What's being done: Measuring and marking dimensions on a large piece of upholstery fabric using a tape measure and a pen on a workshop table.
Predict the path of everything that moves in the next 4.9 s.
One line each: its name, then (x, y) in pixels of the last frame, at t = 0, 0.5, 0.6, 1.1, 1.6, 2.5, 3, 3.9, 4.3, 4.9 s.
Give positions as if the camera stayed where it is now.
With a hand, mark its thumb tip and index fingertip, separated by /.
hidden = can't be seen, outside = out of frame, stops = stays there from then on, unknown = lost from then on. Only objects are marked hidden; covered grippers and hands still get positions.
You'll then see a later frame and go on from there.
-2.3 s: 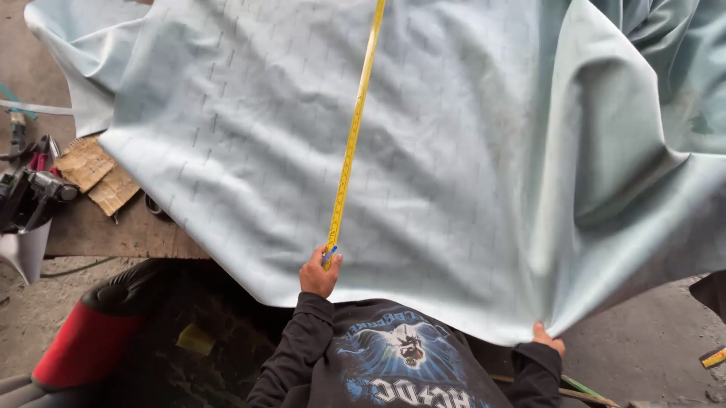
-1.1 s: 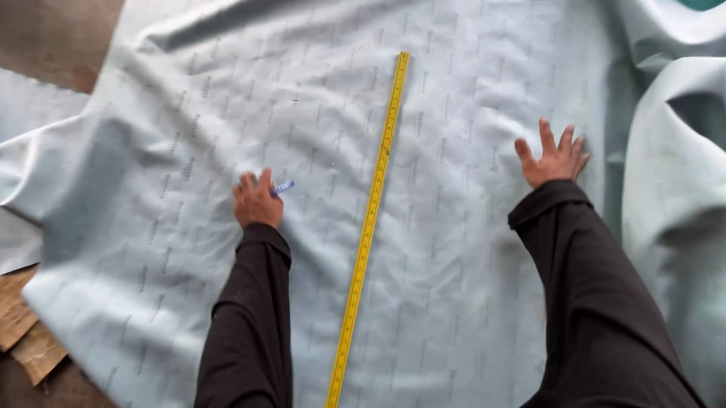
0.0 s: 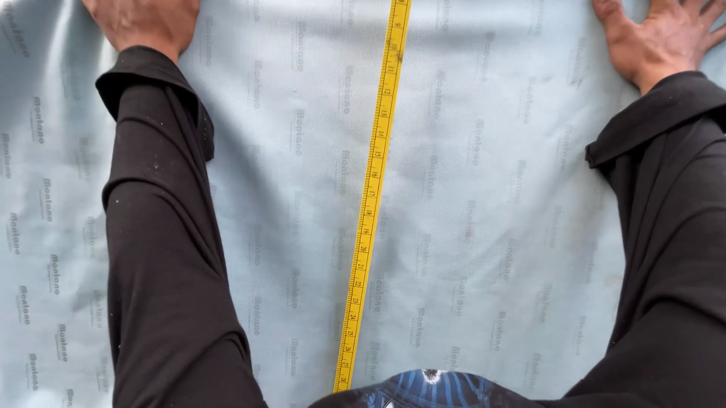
large pale blue upholstery fabric: (408, 193) (399, 191) (397, 193) (386, 234) (386, 234) (386, 234) (386, 234) (360, 360) outside outside
long yellow ruler: (371, 198) (371, 198) (371, 198) (373, 250) (376, 379) outside outside stops
blue pen: hidden outside (239, 74) outside outside outside outside outside outside outside

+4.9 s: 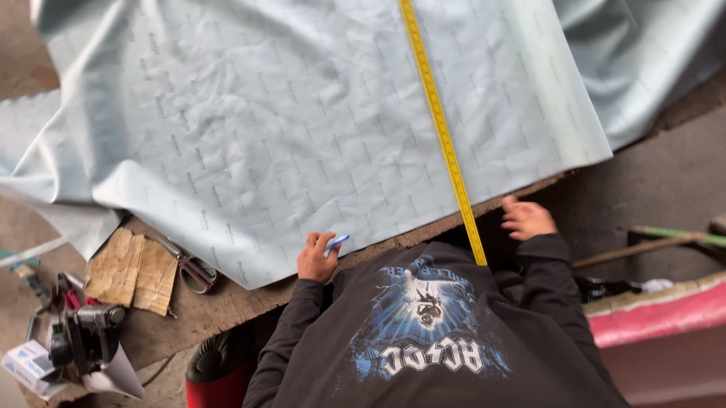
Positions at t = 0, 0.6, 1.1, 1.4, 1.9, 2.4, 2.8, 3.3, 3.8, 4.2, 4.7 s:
long yellow ruler: (437, 113) (412, 104) (432, 90) (432, 91) (429, 83) (423, 70) (423, 73) (424, 75) (423, 76) (423, 80) (420, 90)
blue pen: (336, 243) (436, 192) (451, 164) (449, 157) (443, 151) (443, 151) (442, 150) (443, 150) (442, 149) (442, 150) (380, 160)
left hand: (341, 243)/(336, 237) (434, 195)/(438, 177) (452, 171)/(449, 149) (449, 163)/(444, 141) (448, 158)/(441, 134) (448, 163)/(442, 138) (446, 160)/(441, 138) (447, 159)/(441, 137) (447, 159)/(440, 137) (446, 160)/(439, 137) (391, 161)/(392, 156)
right hand: (506, 197)/(511, 206) (472, 228)/(469, 234) (466, 221)/(461, 230) (464, 219)/(461, 230) (465, 219)/(463, 237) (465, 220)/(463, 236) (463, 216)/(463, 238) (462, 215)/(464, 237) (461, 216)/(462, 238) (460, 216)/(460, 237) (461, 214)/(458, 233)

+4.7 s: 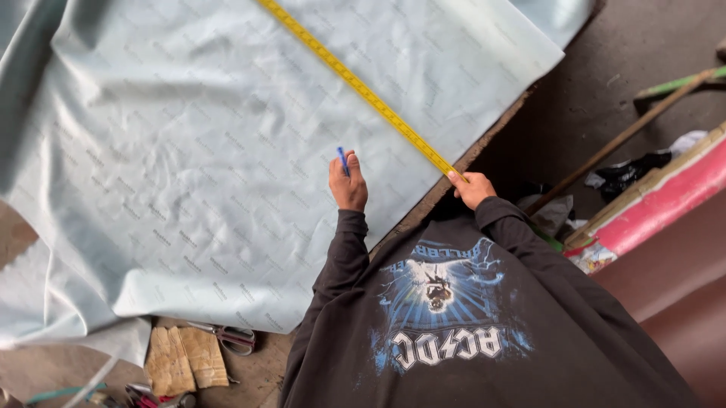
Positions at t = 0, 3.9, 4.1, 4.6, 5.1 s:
large pale blue upholstery fabric: (250, 130) (266, 93) (270, 97) (262, 121) (298, 76)
long yellow ruler: (346, 75) hidden (432, 26) (480, 86) (379, 123)
blue pen: (343, 160) (153, 304) (135, 308) (71, 330) (155, 229)
left hand: (353, 156)/(352, 151) (165, 307)/(170, 305) (145, 308)/(156, 313) (75, 323)/(95, 326) unknown

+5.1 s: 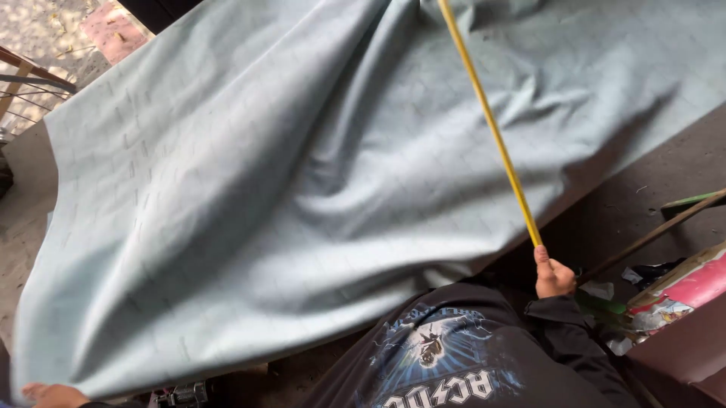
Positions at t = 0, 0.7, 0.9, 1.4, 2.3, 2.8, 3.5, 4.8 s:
large pale blue upholstery fabric: (415, 79) (468, 40) (468, 40) (435, 3) (438, 60) (442, 71) (463, 78) (463, 78)
long yellow ruler: (488, 113) (414, 6) outside (527, 6) (527, 6) (527, 6) (532, 31) (582, 40)
blue pen: (290, 149) (473, 21) (462, 47) outside outside outside (531, 93) (644, 50)
right hand: (541, 243)/(547, 279) (552, 74)/(545, 87) (577, 18)/(574, 17) outside outside outside outside (672, 88)/(673, 98)

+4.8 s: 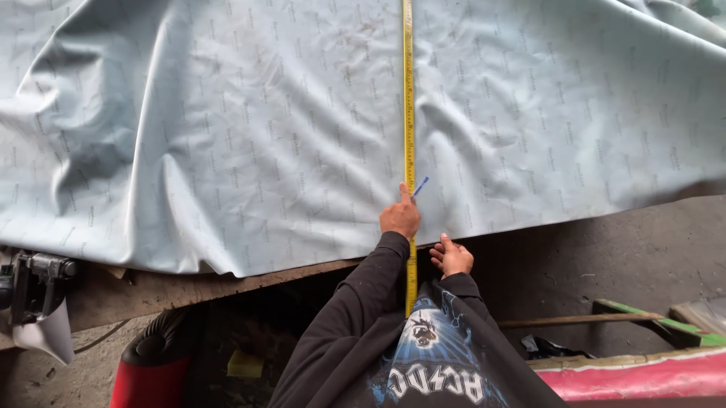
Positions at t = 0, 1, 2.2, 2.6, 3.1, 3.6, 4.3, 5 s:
large pale blue upholstery fabric: (363, 113) (357, 110) (312, 75) stops
long yellow ruler: (410, 142) (373, 103) (400, 129) (397, 119) (403, 113) (404, 114) (405, 101) (406, 94)
blue pen: (420, 187) (385, 135) (408, 173) (406, 173) (408, 183) (407, 186) (416, 174) (416, 168)
left hand: (415, 200)/(403, 184) (387, 146)/(376, 137) (404, 179)/(405, 164) (406, 178)/(405, 162) (403, 186)/(412, 169) (399, 188)/(410, 170) (414, 178)/(416, 158) (417, 174)/(416, 152)
right hand: (441, 234)/(445, 243) (456, 227)/(457, 234) (418, 245)/(415, 253) (422, 247)/(418, 250) (426, 251)/(426, 246) (429, 248)/(430, 243) (426, 248)/(428, 246) (430, 243)/(429, 246)

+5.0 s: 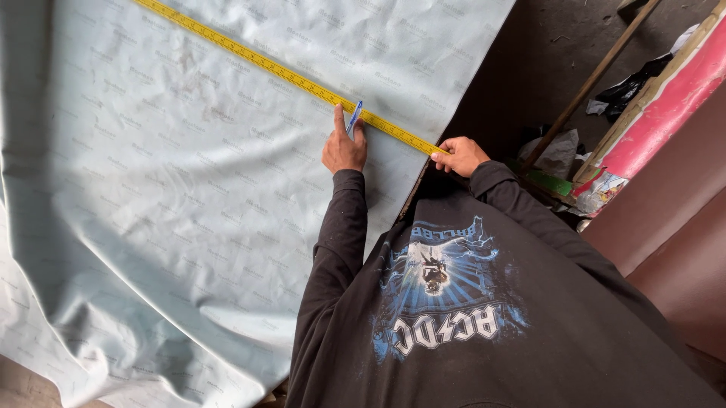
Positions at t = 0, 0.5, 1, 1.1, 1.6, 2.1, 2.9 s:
long yellow ruler: (278, 69) (279, 70) (278, 70) (277, 68) (273, 67) (272, 69) (298, 75)
blue pen: (355, 117) (356, 116) (356, 117) (356, 116) (355, 116) (334, 122) (276, 117)
left hand: (361, 120)/(339, 105) (362, 118)/(340, 106) (363, 119)/(340, 105) (363, 119)/(340, 106) (363, 119)/(339, 106) (342, 124)/(327, 118) (283, 105)/(298, 116)

